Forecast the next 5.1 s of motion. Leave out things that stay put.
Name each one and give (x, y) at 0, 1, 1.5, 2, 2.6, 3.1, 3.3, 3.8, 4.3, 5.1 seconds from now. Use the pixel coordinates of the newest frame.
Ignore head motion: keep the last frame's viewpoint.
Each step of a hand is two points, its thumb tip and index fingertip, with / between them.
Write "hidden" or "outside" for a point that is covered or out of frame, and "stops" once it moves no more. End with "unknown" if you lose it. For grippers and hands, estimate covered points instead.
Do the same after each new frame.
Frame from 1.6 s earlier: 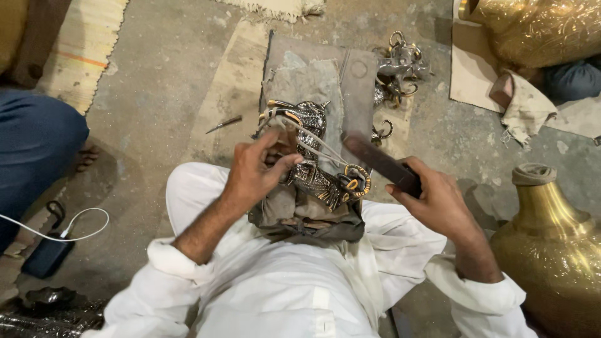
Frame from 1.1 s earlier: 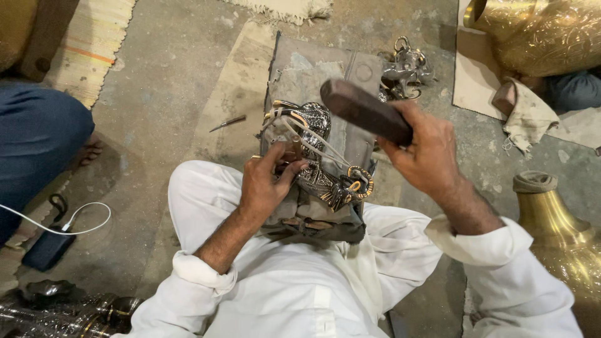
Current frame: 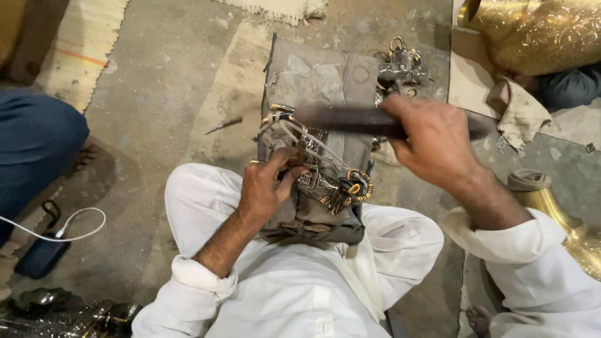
dark wooden striking stick: (390, 123) (394, 132) (407, 129) (407, 131) (406, 138) (413, 143) (411, 144) (401, 142) (415, 148) (399, 153)
small brown chisel: (300, 154) (301, 159) (299, 160) (300, 160) (306, 164) (307, 167) (306, 168) (305, 167) (292, 163) hidden
left hand: (303, 167)/(296, 150) (305, 172)/(298, 157) (305, 172)/(298, 159) (302, 171)/(299, 155) (307, 174)/(302, 160) (309, 175)/(303, 162) (310, 176)/(304, 161) (310, 176)/(306, 161) (302, 172)/(296, 157) (308, 179)/(300, 168)
right hand: (397, 134)/(387, 113) (395, 144)/(386, 121) (407, 135)/(389, 115) (406, 138)/(395, 122) (403, 144)/(397, 124) (410, 147)/(404, 132) (409, 147)/(401, 131) (406, 152)/(407, 131) (407, 156)/(397, 137) (399, 161)/(389, 145)

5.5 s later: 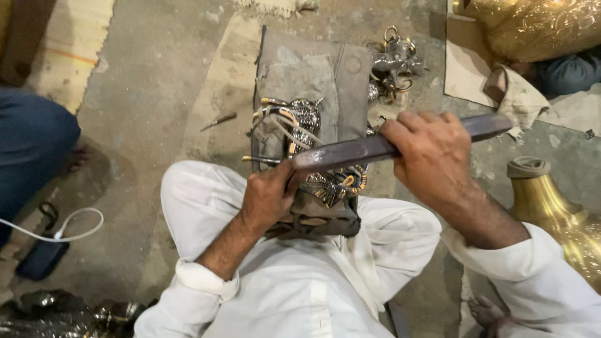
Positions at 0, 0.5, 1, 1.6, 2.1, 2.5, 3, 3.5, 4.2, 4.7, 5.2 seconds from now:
dark wooden striking stick: (402, 143) (409, 142) (398, 203) hidden hidden hidden hidden hidden hidden (381, 164) (391, 113)
small brown chisel: hidden (300, 164) (248, 142) (282, 170) (313, 195) (338, 216) (281, 157) (283, 155) (268, 107) (308, 108) (308, 112)
grey cord loop: (295, 133) (295, 133) (295, 133) (295, 133) (295, 133) (295, 133) (306, 142) (305, 121) (323, 138) stops
left hand: (304, 173)/(296, 164) (306, 173)/(299, 159) (258, 154)/(253, 143) (378, 269)/(384, 240) (351, 215)/(339, 196) (348, 208)/(341, 196) (307, 163)/(287, 150) (306, 166)/(283, 154) (281, 124)/(271, 103) (311, 126)/(305, 102) (310, 128)/(303, 105)
right hand: (398, 145)/(388, 133) (408, 142)/(396, 129) (381, 205)/(386, 207) (337, 207)/(358, 174) (319, 203)/(315, 169) (319, 208)/(314, 179) (337, 146)/(325, 150) (325, 122)/(322, 127) (343, 175)/(346, 175) (370, 148)/(364, 152) (390, 119)/(393, 94)

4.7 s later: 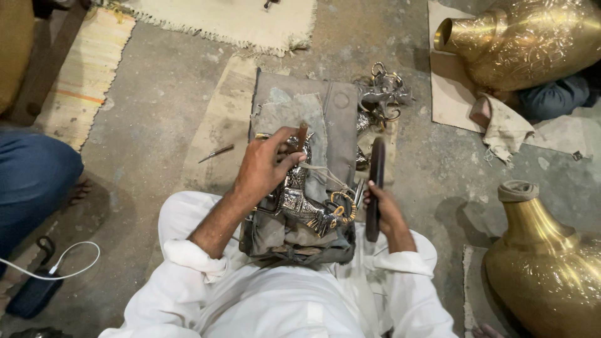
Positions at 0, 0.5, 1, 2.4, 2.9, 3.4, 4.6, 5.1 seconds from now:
dark wooden striking stick: (376, 190) (381, 141) (384, 139) (378, 120) (370, 108) (358, 125) (356, 88) (354, 91)
small brown chisel: (301, 139) (302, 142) (294, 136) (298, 138) (300, 139) (275, 148) stops
left hand: (304, 156)/(298, 133) (304, 157)/(297, 136) (301, 152)/(293, 131) (300, 156)/(293, 133) (300, 159)/(297, 134) (289, 158)/(275, 149) stops
right hand: (364, 174)/(359, 178) (381, 147)/(382, 124) (380, 154)/(381, 129) (376, 127)/(370, 104) (383, 129)/(384, 104) (362, 148)/(366, 126) (344, 88)/(332, 82) (348, 94)/(332, 84)

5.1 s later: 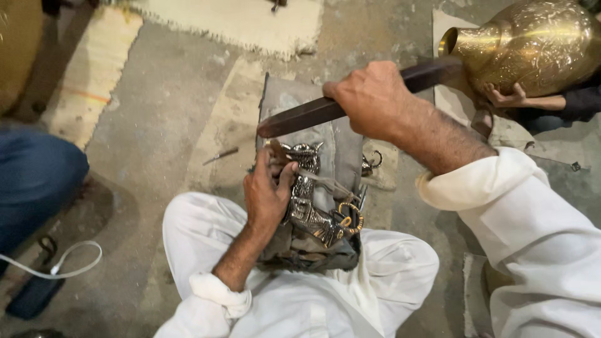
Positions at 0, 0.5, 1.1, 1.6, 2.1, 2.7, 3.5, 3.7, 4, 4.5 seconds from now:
dark wooden striking stick: (361, 98) (353, 103) (355, 115) (359, 114) (363, 112) (366, 117) (363, 114) (361, 112) (362, 119) (362, 119)
small brown chisel: (279, 152) (280, 152) (281, 158) (280, 158) (281, 156) (278, 171) stops
left hand: (293, 163)/(278, 153) (291, 163)/(278, 155) (290, 166)/(280, 156) (288, 168)/(278, 158) (290, 166)/(279, 155) (292, 178)/(277, 168) (291, 174)/(275, 168) (291, 175)/(276, 166) (286, 175)/(276, 164) (289, 178)/(279, 168)
right hand: (354, 101)/(339, 90) (352, 110)/(331, 95) (356, 122)/(338, 106) (359, 118)/(339, 103) (362, 116)/(346, 104) (371, 127)/(356, 109) (353, 116)/(338, 107) (353, 115)/(341, 105) (360, 121)/(345, 113) (360, 117)/(347, 107)

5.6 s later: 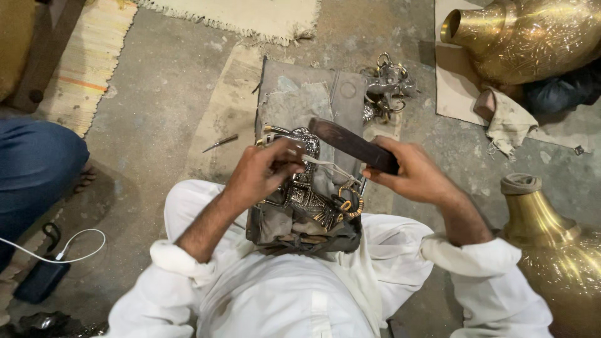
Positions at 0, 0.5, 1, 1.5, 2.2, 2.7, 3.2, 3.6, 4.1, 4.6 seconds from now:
dark wooden striking stick: (364, 150) (390, 154) (402, 163) (400, 165) (400, 169) (402, 173) (403, 176) (391, 167) (399, 164) (403, 160)
small brown chisel: (285, 160) (306, 159) (307, 160) (307, 160) (310, 165) (313, 164) (312, 165) (309, 162) (313, 166) (313, 166)
left hand: (299, 167)/(299, 147) (304, 172)/(308, 154) (304, 172)/(305, 155) (302, 173)/(309, 155) (300, 175)/(314, 159) (300, 176)/(315, 159) (295, 175)/(315, 161) (300, 175)/(313, 156) (303, 177)/(314, 161) (301, 176)/(315, 161)
right hand: (361, 176)/(367, 159) (385, 172)/(394, 146) (398, 167)/(400, 144) (397, 172)/(394, 149) (401, 174)/(400, 153) (404, 179)/(401, 159) (403, 182)/(399, 160) (398, 182)/(403, 162) (404, 178)/(401, 159) (404, 173)/(417, 159)

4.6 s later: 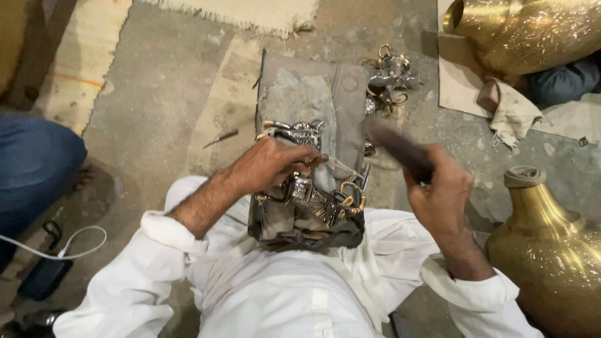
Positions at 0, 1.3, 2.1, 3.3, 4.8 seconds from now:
dark wooden striking stick: (406, 154) (380, 157) (397, 111) (387, 120) (405, 107)
small brown chisel: (315, 161) (289, 142) (292, 141) (287, 153) (281, 154)
left hand: (302, 172)/(317, 156) (299, 152)/(286, 130) (298, 152)/(286, 141) (299, 161)/(285, 145) (294, 158)/(283, 142)
right hand: (407, 168)/(419, 153) (379, 187)/(384, 168) (388, 117)/(374, 98) (374, 135)/(372, 113) (377, 113)/(370, 104)

